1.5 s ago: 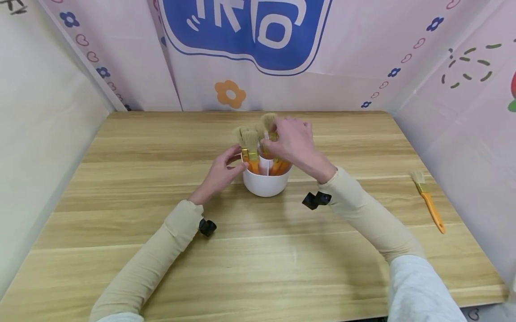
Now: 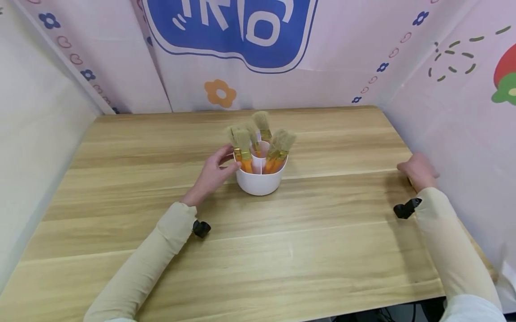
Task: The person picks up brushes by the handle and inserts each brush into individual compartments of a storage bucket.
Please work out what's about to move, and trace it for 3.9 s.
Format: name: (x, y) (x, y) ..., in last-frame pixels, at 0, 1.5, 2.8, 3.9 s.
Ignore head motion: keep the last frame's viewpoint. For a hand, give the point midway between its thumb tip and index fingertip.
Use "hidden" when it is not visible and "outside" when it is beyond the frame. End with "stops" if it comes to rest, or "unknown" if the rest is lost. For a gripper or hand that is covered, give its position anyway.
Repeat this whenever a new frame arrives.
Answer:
orange-handled paintbrush: hidden (343, 125) (276, 108) (262, 148)
right hand: (397, 168) (346, 100) (275, 83) (257, 130)

